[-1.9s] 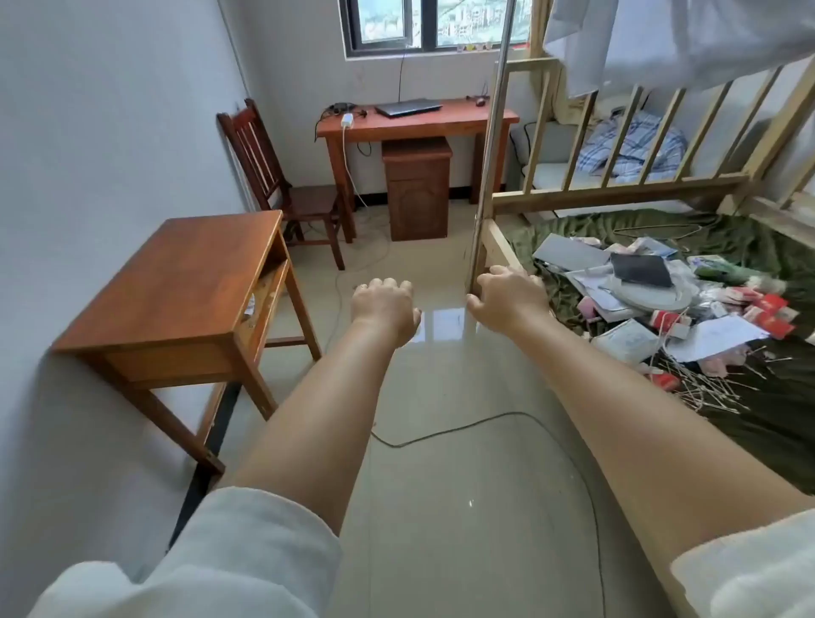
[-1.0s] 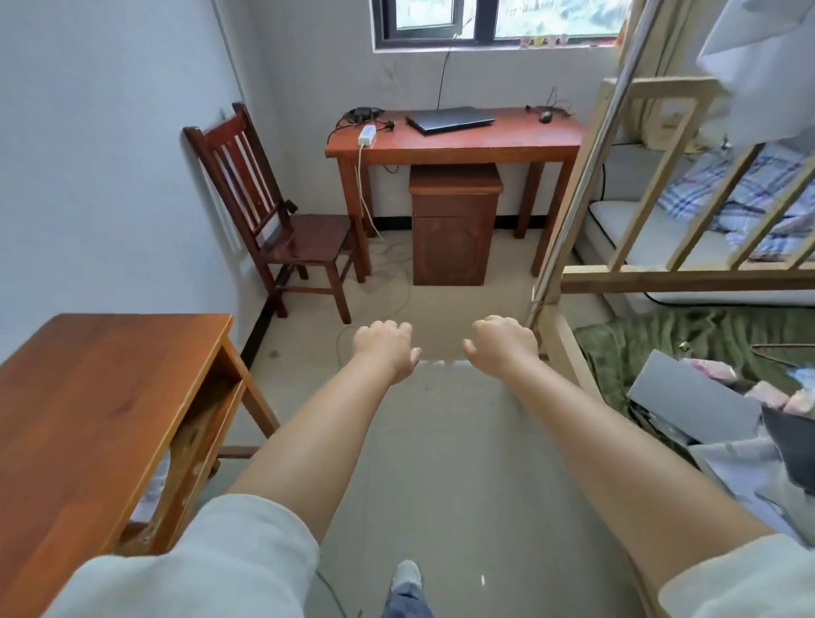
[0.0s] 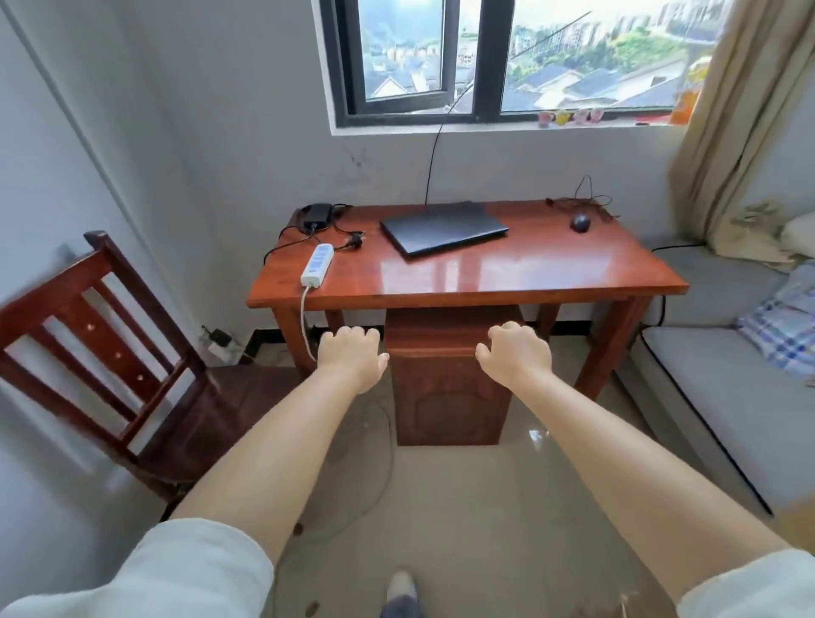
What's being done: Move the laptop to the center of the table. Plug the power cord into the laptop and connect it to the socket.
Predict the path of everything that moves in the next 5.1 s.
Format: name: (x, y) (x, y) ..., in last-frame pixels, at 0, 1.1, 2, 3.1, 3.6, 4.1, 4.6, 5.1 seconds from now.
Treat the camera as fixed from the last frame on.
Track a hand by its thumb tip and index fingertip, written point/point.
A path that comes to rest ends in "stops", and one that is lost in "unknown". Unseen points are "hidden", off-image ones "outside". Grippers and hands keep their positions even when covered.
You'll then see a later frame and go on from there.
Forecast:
black Dell laptop: (443, 227) (443, 218) (463, 244) (471, 251) stops
black power cord with adapter: (316, 217) (316, 217) (316, 217) (316, 217) (316, 217) (319, 214) (321, 208) (324, 201)
left hand: (386, 350)/(367, 339) (415, 230)/(398, 227) (425, 238)/(403, 247) (429, 249)/(409, 255) (400, 243)/(389, 244) (342, 227)/(345, 226) (367, 233)/(366, 233) (383, 229)/(384, 236)
right hand: (482, 339)/(492, 335) (483, 217)/(493, 218) (500, 236)/(519, 248) (511, 244)/(533, 251) (452, 240)/(459, 239) (412, 227)/(418, 227) (417, 227)/(428, 234) (421, 229)/(431, 233)

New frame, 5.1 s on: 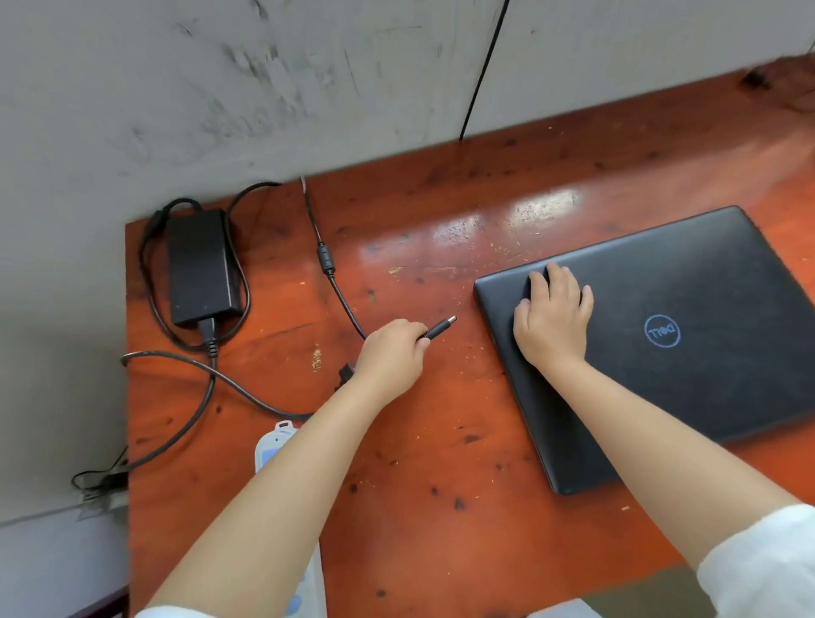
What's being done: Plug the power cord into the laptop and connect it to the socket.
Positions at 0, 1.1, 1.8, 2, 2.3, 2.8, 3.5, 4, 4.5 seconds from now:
black power cord with adapter: (202, 268) (220, 262) (211, 267) (206, 271) (204, 271) (205, 271) (198, 270) (209, 259) (215, 252)
left hand: (422, 328)/(422, 332) (439, 309)/(450, 305) (394, 343)/(373, 306) (374, 384)/(342, 353) (342, 391)/(331, 399) (388, 444)/(372, 428) (223, 484)/(196, 498) (241, 457)/(213, 468) (242, 463)/(210, 477)
right hand: (528, 303)/(534, 281) (515, 295)/(534, 286) (516, 299)/(536, 279) (515, 301)/(535, 281) (524, 314)/(537, 279) (540, 328)/(543, 295) (354, 482)/(367, 427) (356, 489)/(373, 433) (358, 487)/(373, 435)

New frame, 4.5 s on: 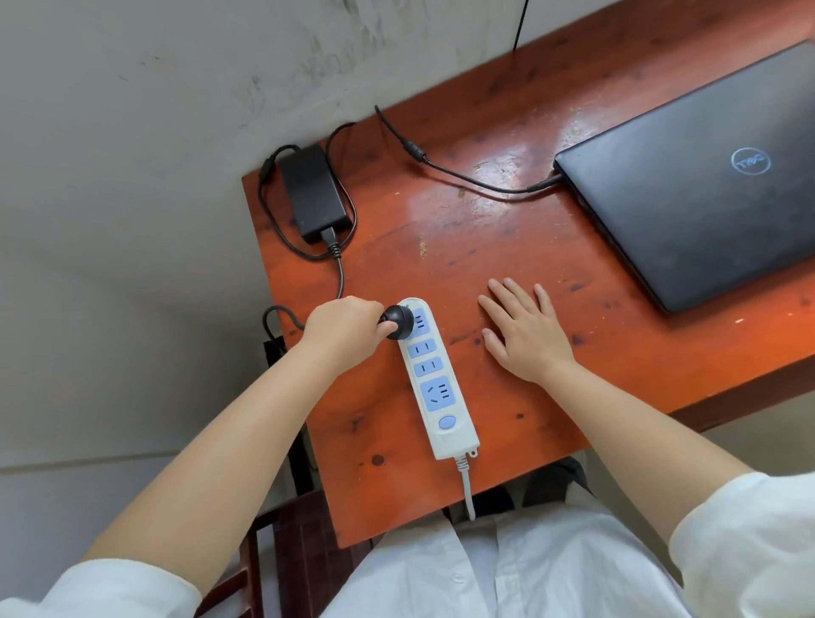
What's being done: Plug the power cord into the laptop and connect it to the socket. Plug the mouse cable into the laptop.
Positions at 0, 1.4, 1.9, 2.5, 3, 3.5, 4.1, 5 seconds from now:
black power cord with adapter: (313, 192) (318, 190) (317, 194) (398, 140) stops
left hand: (390, 313)/(366, 328) (405, 315)/(399, 329) (405, 316)/(405, 310) outside outside outside outside outside
right hand: (484, 328)/(483, 303) (484, 330)/(485, 309) (491, 325)/(484, 299) outside outside outside outside outside

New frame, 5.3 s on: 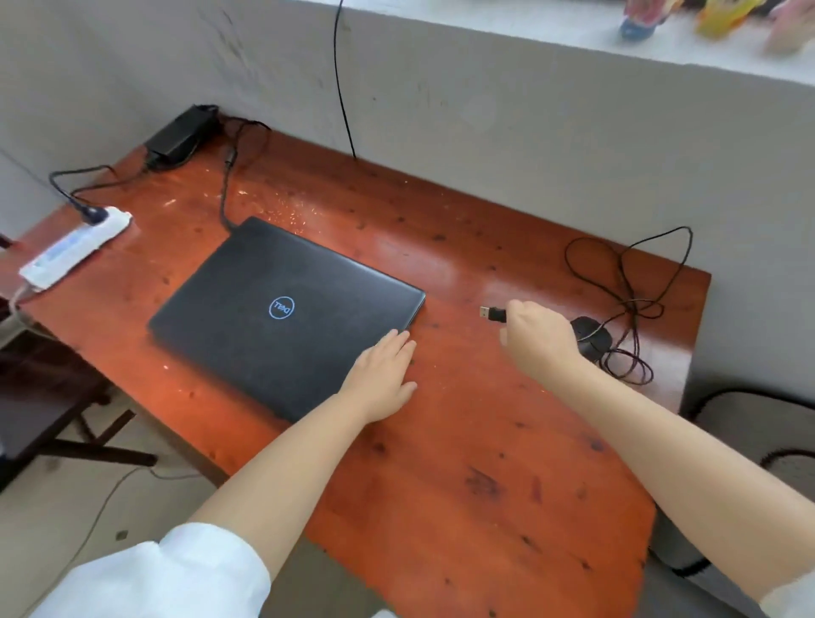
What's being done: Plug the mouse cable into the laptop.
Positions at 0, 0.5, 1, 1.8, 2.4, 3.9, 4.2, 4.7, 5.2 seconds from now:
black wired mouse: (588, 339) (555, 351) (560, 354) (566, 355) (568, 356) (566, 355) (567, 355) (567, 355) (572, 345)
left hand: (416, 376)/(412, 332) (351, 337)/(356, 300) (373, 333)/(379, 299) (380, 332)/(386, 297) (381, 332)/(386, 295) (381, 333)/(386, 298) (382, 331)/(384, 301) (379, 331)/(385, 300) (388, 344)/(388, 312)
right hand: (511, 321)/(515, 317) (422, 353)/(431, 360) (435, 350)/(439, 344) (428, 334)/(436, 334) (434, 333)/(440, 329) (435, 344)/(439, 340) (430, 345)/(435, 342) (437, 333)/(440, 329) (539, 342)/(586, 334)

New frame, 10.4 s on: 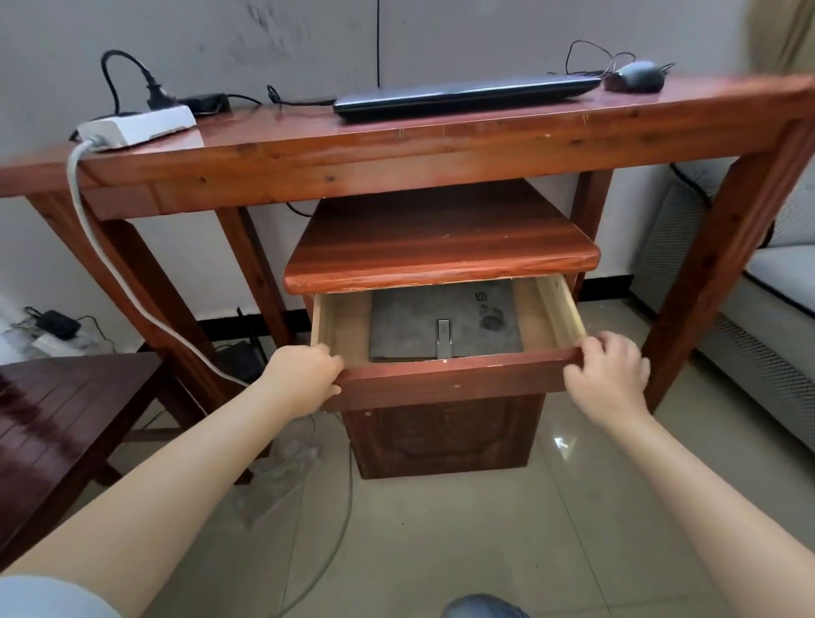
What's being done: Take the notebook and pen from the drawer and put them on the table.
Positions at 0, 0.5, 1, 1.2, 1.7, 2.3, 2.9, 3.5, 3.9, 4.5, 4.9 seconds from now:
wooden cabinet drawer: (451, 363) (454, 387) (445, 390) (440, 386) (440, 386) (440, 386) (440, 386) (440, 386) (440, 386) (445, 382) (446, 338)
gray notebook with clasp: (444, 321) (444, 321) (444, 321) (444, 321) (439, 335) (434, 334) (437, 344) (421, 287) (408, 250) (419, 235) (418, 230)
pen: hidden hidden (453, 405) (469, 402) (466, 403) (502, 341) (498, 343) (518, 241) (478, 273) (467, 435) (443, 374)
left hand: (344, 376)/(335, 355) (375, 400)/(374, 382) (398, 415)/(377, 407) (380, 388)/(366, 394) (383, 390)/(377, 361) (413, 388)/(383, 361) (378, 382)/(373, 328) (325, 315)/(352, 300) (362, 282)/(368, 248) (376, 254)/(362, 241) (372, 253)/(359, 237)
right hand: (574, 363)/(578, 343) (513, 392)/(518, 376) (470, 406)/(482, 403) (482, 389)/(479, 399) (483, 391)/(486, 396) (508, 350)/(506, 360) (497, 354)/(499, 355) (520, 279)/(523, 282) (495, 296)/(496, 305) (491, 427)/(484, 423) (468, 396)/(465, 354)

